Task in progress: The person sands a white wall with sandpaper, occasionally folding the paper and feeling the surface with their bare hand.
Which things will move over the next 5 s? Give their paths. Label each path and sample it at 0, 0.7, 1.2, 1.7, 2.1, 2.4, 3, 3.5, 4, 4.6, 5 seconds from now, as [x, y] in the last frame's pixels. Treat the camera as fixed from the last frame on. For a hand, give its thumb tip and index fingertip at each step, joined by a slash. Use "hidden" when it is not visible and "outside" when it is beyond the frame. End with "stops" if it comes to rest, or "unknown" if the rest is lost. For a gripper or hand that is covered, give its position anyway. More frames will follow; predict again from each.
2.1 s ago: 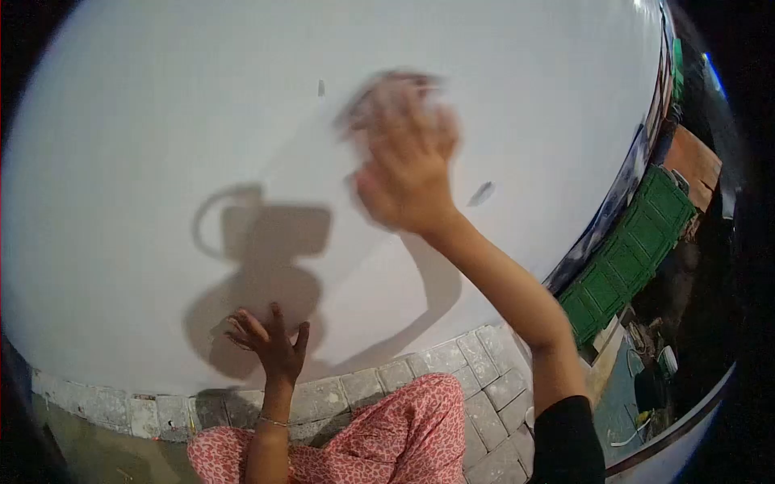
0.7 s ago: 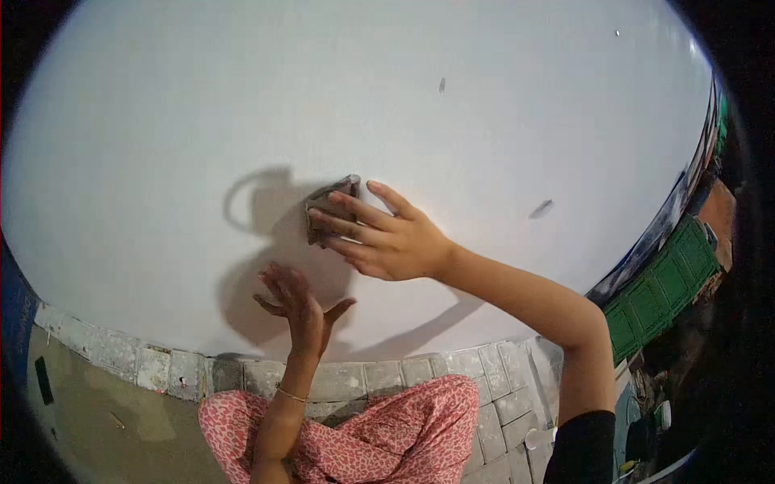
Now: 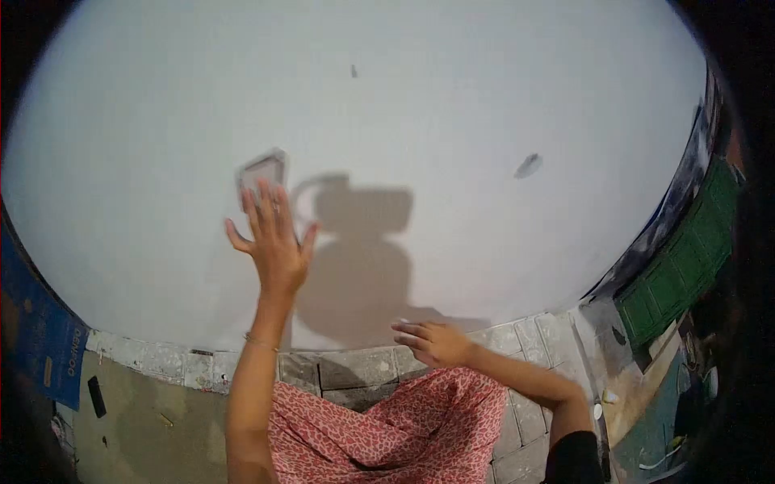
folded brown-gray sandpaper: [263, 181] [357, 73] [435, 112] [446, 126] [451, 72] [459, 76] [453, 89] [450, 99] [451, 100] [434, 98] [322, 71]
left hand: [317, 222]/[276, 186] [406, 151]/[394, 92] [413, 162]/[433, 112] [420, 162]/[445, 120] [437, 125]/[448, 72] [447, 138]/[463, 92] [459, 151]/[462, 105] [457, 166]/[466, 123] [459, 167]/[467, 123] [447, 165]/[450, 122] [376, 128]/[356, 81]
right hand: [412, 347]/[397, 334] [400, 352]/[398, 346] [404, 347]/[402, 341] [418, 332]/[414, 330] [415, 335]/[410, 334] [414, 338]/[410, 338] stops

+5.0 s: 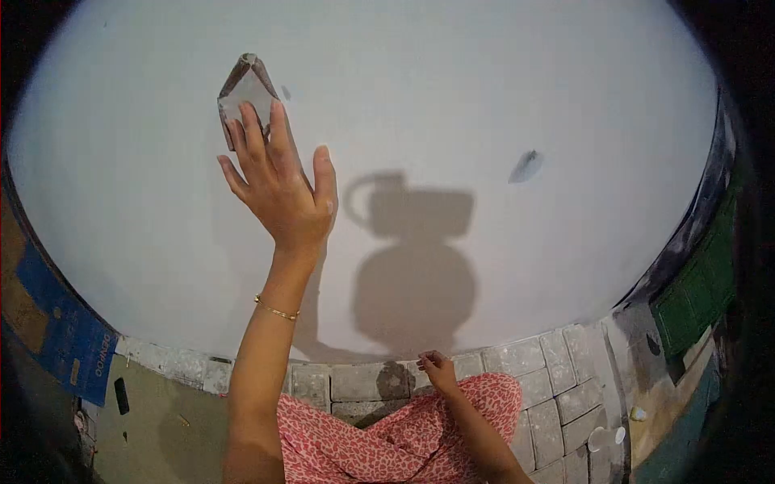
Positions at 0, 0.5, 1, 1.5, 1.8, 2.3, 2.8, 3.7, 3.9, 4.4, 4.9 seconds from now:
folded brown-gray sandpaper: [249, 102] [228, 182] [349, 332] [354, 326] [364, 328] [354, 349] [361, 354] [379, 171] [364, 229] [354, 177] [348, 225]
left hand: [323, 149]/[285, 103] [243, 211]/[234, 199] [337, 328]/[343, 315] [331, 322]/[320, 293] [338, 327]/[321, 294] [345, 337]/[344, 306] [344, 345]/[348, 314] [337, 300]/[303, 266] [344, 301]/[302, 266] stops
right hand: [422, 357]/[420, 357] [424, 359]/[423, 358] [387, 357]/[374, 343] [367, 343]/[376, 327] [372, 339]/[381, 333] [362, 349]/[368, 331] [373, 353]/[377, 331] [385, 205]/[374, 174] [376, 251]/[349, 224] [370, 204]/[334, 179] [368, 247]/[326, 234]

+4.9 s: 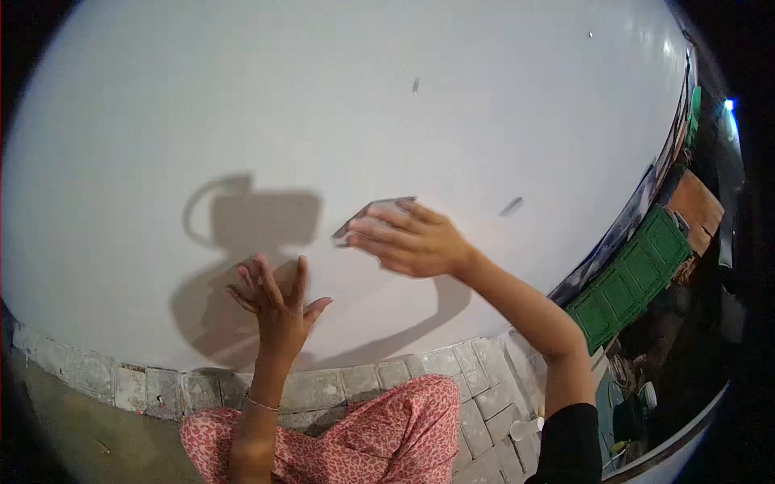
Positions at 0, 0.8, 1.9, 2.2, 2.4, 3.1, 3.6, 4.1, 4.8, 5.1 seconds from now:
folded brown-gray sandpaper: [378, 223] [493, 180] [534, 161] [521, 165] [474, 159] [346, 198] [305, 259] [432, 180] [512, 169] [458, 204]
right hand: [387, 247]/[357, 228] [478, 202]/[484, 167] [500, 189]/[517, 157] [479, 199]/[502, 163] [458, 197]/[465, 159] [364, 221]/[342, 187] [339, 283]/[308, 267] [418, 236]/[420, 203] [477, 207]/[503, 172] [447, 238]/[451, 206]

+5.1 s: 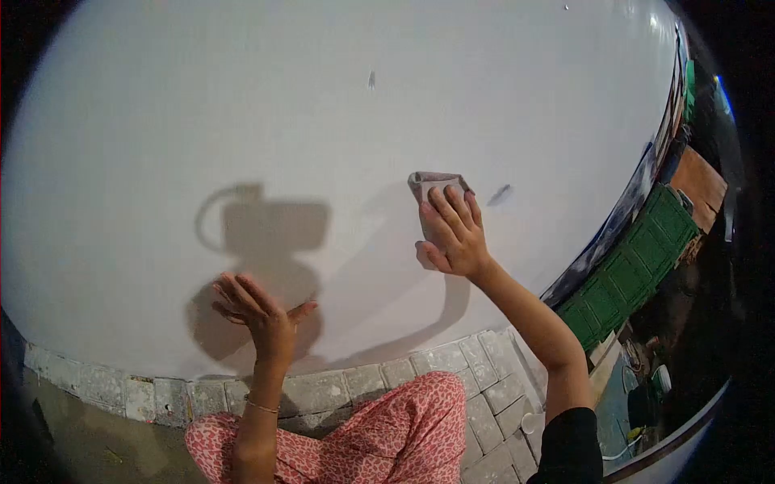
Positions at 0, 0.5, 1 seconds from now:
folded brown-gray sandpaper: [441, 197] [340, 232] [337, 185]
right hand: [432, 233]/[433, 199] [371, 249]/[346, 219] [366, 215]/[339, 187]

